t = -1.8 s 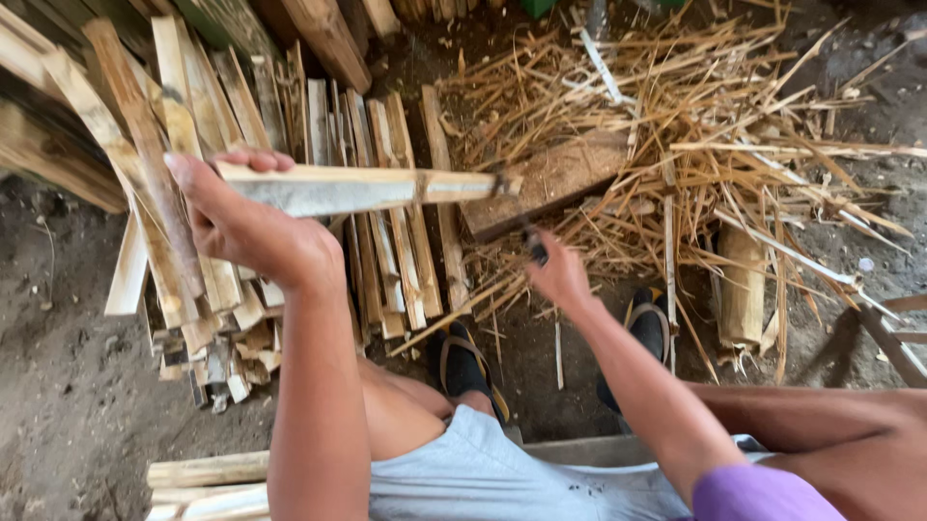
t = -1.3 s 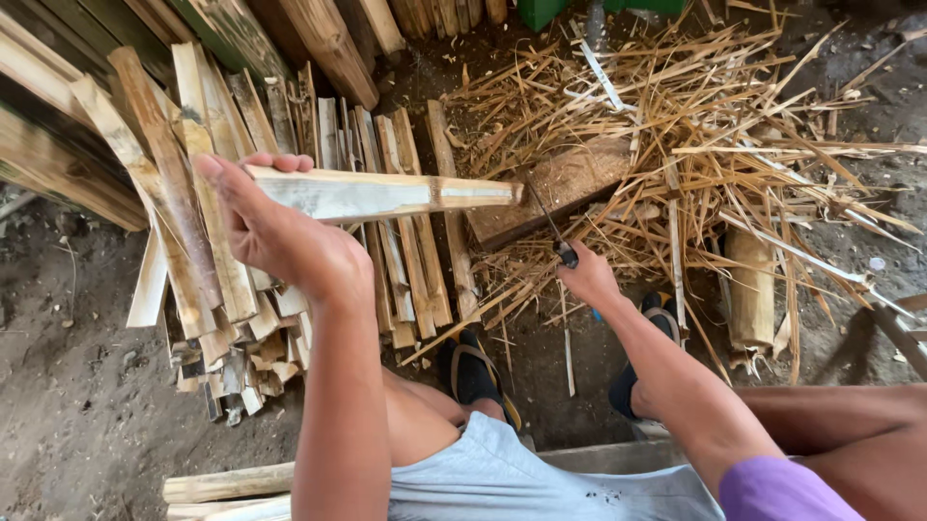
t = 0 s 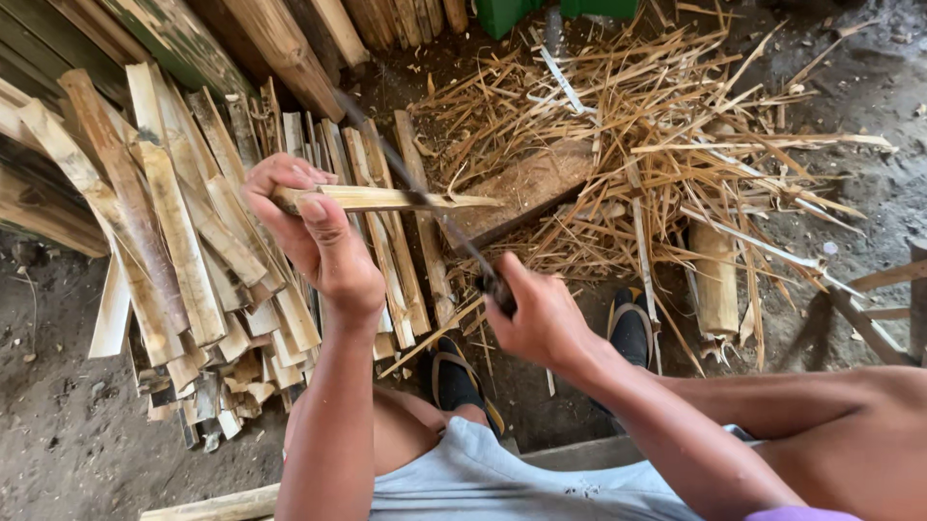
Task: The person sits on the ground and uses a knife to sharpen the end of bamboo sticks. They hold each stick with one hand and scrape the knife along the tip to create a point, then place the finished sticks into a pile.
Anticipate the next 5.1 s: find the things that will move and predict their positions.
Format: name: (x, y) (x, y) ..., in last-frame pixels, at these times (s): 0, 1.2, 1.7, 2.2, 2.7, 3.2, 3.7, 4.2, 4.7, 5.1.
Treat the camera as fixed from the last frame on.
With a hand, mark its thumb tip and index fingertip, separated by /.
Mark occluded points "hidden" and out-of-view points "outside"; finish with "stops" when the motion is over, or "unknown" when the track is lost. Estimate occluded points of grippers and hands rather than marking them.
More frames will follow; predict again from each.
long knife with dark handle: (427, 203) (522, 215) (408, 196) (463, 192) (447, 188) (386, 191) (493, 228) (506, 227) (524, 220) (408, 200)
split bamboo slat with white inner face: (384, 200) (364, 179) (416, 224) (422, 220) (405, 206) (401, 203) (392, 195) (363, 183) (366, 160) (387, 196)
left hand: (309, 200)/(309, 189) (233, 152)/(230, 139) (396, 236)/(364, 226) (380, 236)/(355, 227) (356, 207)/(334, 208) (359, 210)/(331, 209) (336, 179)/(322, 184) (262, 154)/(265, 154) (265, 129)/(258, 122) (326, 197)/(315, 196)
right hand: (498, 299)/(510, 282) (537, 266)/(549, 250) (506, 309)/(510, 281) (510, 301)/(526, 287) (503, 298)/(519, 282) (497, 301)/(502, 277) (514, 273)/(519, 261) (522, 266)/(530, 236) (546, 273)/(551, 258) (495, 302)/(503, 277)

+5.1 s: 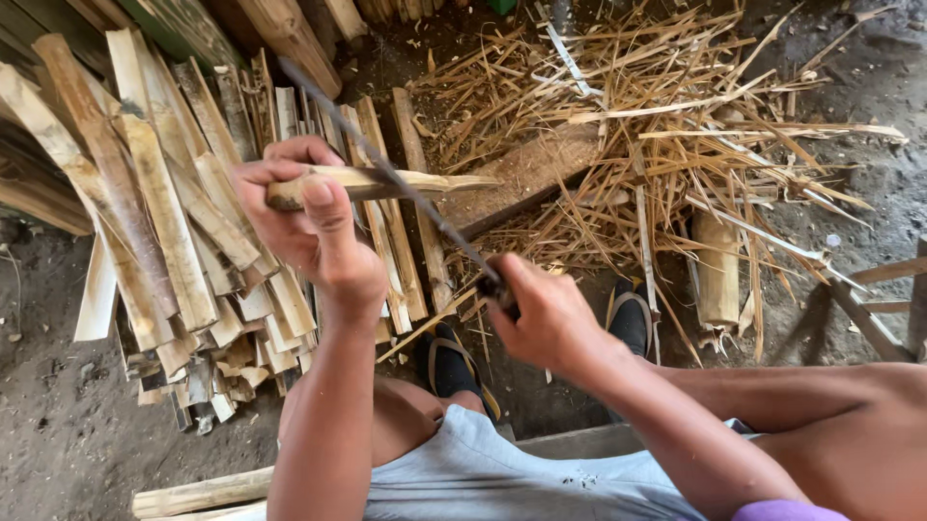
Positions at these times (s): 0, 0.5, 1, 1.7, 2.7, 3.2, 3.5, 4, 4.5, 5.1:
long knife with dark handle: (406, 188) (449, 185) (505, 204) (456, 186) (534, 215) (581, 202) (563, 219) (479, 211) (437, 188) (509, 205)
split bamboo slat with white inner face: (384, 184) (371, 187) (353, 170) (334, 151) (407, 145) (480, 195) (415, 104) (383, 153) (370, 153) (366, 152)
left hand: (319, 184)/(308, 182) (287, 185)/(274, 189) (260, 154)/(262, 163) (219, 106)/(225, 111) (203, 138)/(287, 82) (487, 181)/(477, 164) (480, 143)/(477, 141) (282, 83)/(299, 106) (276, 93)/(286, 110) (262, 95)/(287, 116)
right hand: (494, 296)/(502, 270) (483, 281)/(497, 246) (523, 258)/(526, 239) (511, 266)/(521, 256) (555, 273)/(564, 261) (580, 261)/(591, 254) (568, 281)/(581, 269) (509, 277)/(512, 260) (485, 264)/(495, 242) (513, 254)/(530, 233)

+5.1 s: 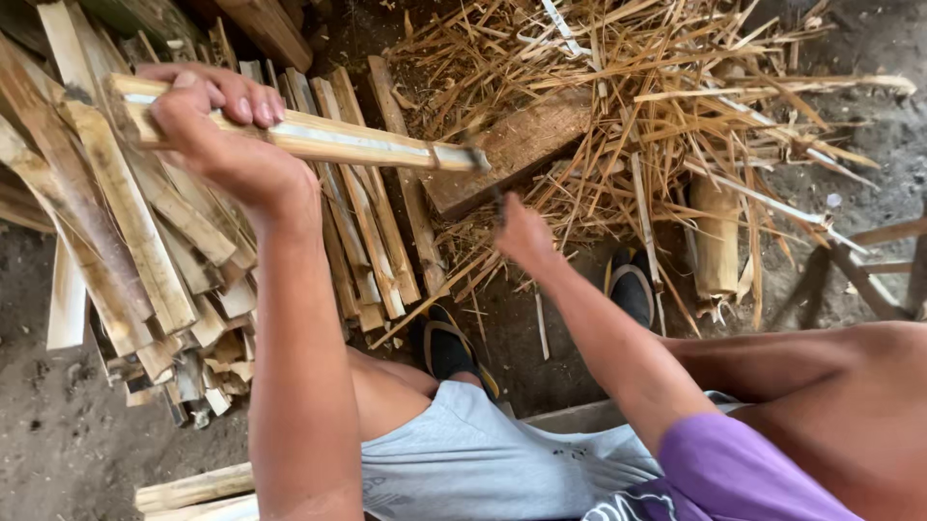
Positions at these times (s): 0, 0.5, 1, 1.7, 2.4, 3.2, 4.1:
long knife with dark handle: (490, 181) (476, 189) (482, 191) (448, 172) (434, 163) (485, 177) (438, 167)
split bamboo slat with white inner face: (319, 139) (315, 141) (312, 138) (328, 142) (338, 165) (322, 157) (321, 174)
left hand: (189, 84)/(223, 105) (185, 91)/(201, 109) (179, 84)/(206, 101) (260, 57)/(279, 78) (273, 111)/(287, 124) (243, 95)/(249, 112) (233, 125)/(246, 148)
right hand: (496, 232)/(514, 208) (492, 245)/(502, 223) (505, 248)/(514, 231) (494, 260)/(506, 244) (474, 259)/(486, 240) (501, 228)/(509, 205) (473, 250)/(490, 211)

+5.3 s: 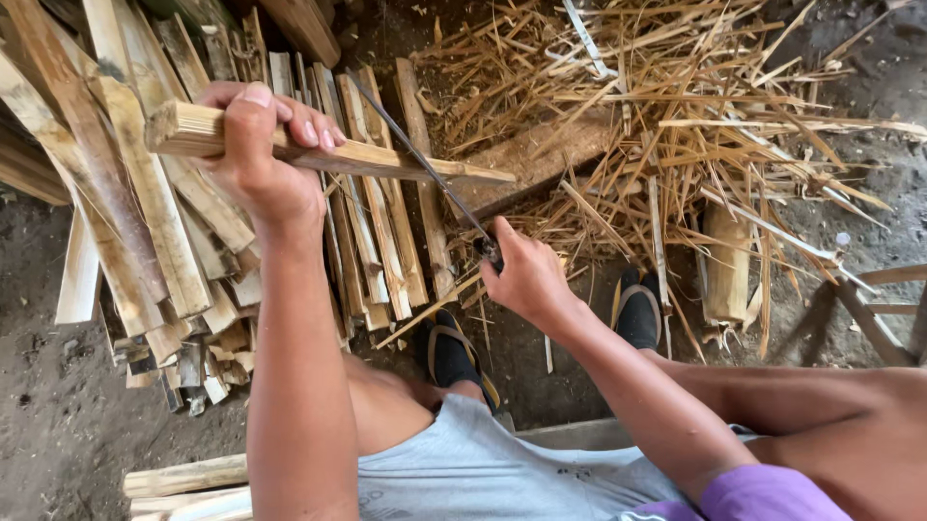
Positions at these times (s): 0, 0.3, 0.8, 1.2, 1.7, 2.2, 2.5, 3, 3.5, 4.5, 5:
long knife with dark handle: (430, 171) (502, 185) (521, 196) (526, 196) (523, 198) (504, 202) (486, 205) (481, 192) (524, 196) (469, 169) (492, 164)
split bamboo slat with white inner face: (345, 156) (338, 146) (346, 156) (337, 148) (331, 144) (331, 146) (322, 147) (328, 147) (343, 143) (361, 128) (352, 110)
left hand: (267, 106)/(273, 125) (222, 80)/(237, 106) (247, 91)/(257, 116) (244, 82)/(256, 114) (238, 74)/(256, 108) (232, 75)/(254, 104) (216, 70)/(252, 94) (204, 60)/(230, 74) (218, 70)/(229, 63) (325, 96)/(266, 69) (313, 74)/(271, 58)
right hand: (492, 263)/(505, 227) (521, 241)/(530, 216) (537, 249)/(543, 232) (533, 254)/(545, 218) (535, 255)/(543, 229) (520, 251)/(527, 233) (509, 265)/(514, 250) (497, 243)/(511, 221) (538, 260)/(551, 246) (497, 250)/(509, 237) (509, 239)/(518, 225)

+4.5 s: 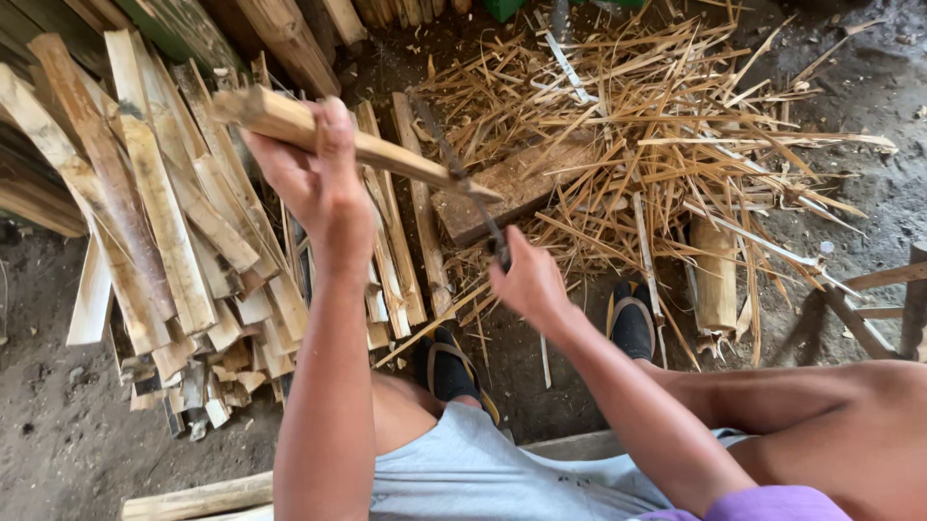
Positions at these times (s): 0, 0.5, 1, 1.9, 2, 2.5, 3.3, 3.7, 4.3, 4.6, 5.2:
long knife with dark handle: (466, 188) (488, 184) (516, 207) (476, 188) (457, 182) (486, 200) (519, 208) (463, 223) (519, 213) (434, 182) (515, 212)
split bamboo slat with white inner face: (365, 149) (358, 133) (355, 145) (358, 155) (359, 157) (353, 150) (357, 151) (349, 160) (346, 164) (343, 153) (351, 138)
left hand: (333, 121)/(280, 98) (322, 101)/(285, 88) (291, 96)/(239, 72) (297, 120)/(222, 111) (300, 116)/(232, 106) (300, 113)/(228, 102) (291, 108)/(220, 89) (285, 119)/(208, 114) (270, 124)/(195, 130) (276, 119)/(182, 129) (296, 105)/(208, 105)
right hand: (493, 265)/(505, 253) (505, 255)/(514, 242) (531, 254)/(539, 234) (499, 261)/(508, 249) (495, 264)/(500, 255) (513, 258)/(518, 250) (530, 259)/(540, 240) (479, 260)/(489, 242) (525, 255)/(534, 236) (484, 262)/(495, 238) (529, 268)/(543, 247)

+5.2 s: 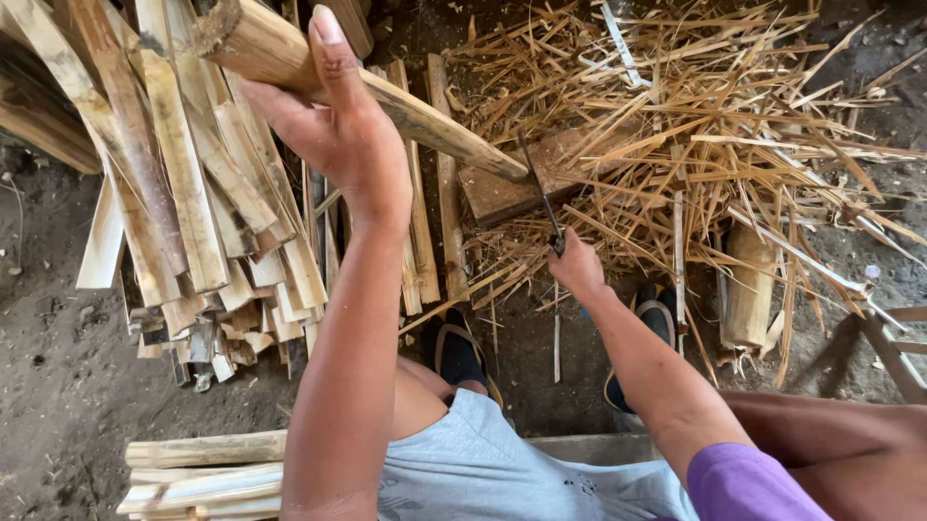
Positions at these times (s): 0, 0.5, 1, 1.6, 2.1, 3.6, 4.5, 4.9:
long knife with dark handle: (542, 195) (523, 170) (225, 347) (224, 450) (258, 318) (541, 154) (557, 196) (517, 193)
split bamboo slat with white inner face: (384, 98) (405, 120) (192, 392) (212, 448) (257, 438) stops
split bamboo slat with tan back: (448, 181) (448, 181) (448, 181) (448, 181) (448, 181) (431, 98) (439, 119) (477, 211)
left hand: (331, 54)/(234, 45) (409, 86)/(369, 90) (265, 389)/(260, 392) (290, 423)/(240, 457) (373, 343)/(355, 335) (483, 188)/(474, 188) outside (419, 187)/(412, 179)
right hand: (550, 256)/(566, 235) (520, 239)/(528, 238) (332, 380)/(333, 358) (297, 445)/(291, 425) (339, 361)/(341, 347) (527, 240)/(539, 243) (565, 294)/(582, 280) (569, 316)/(580, 275)

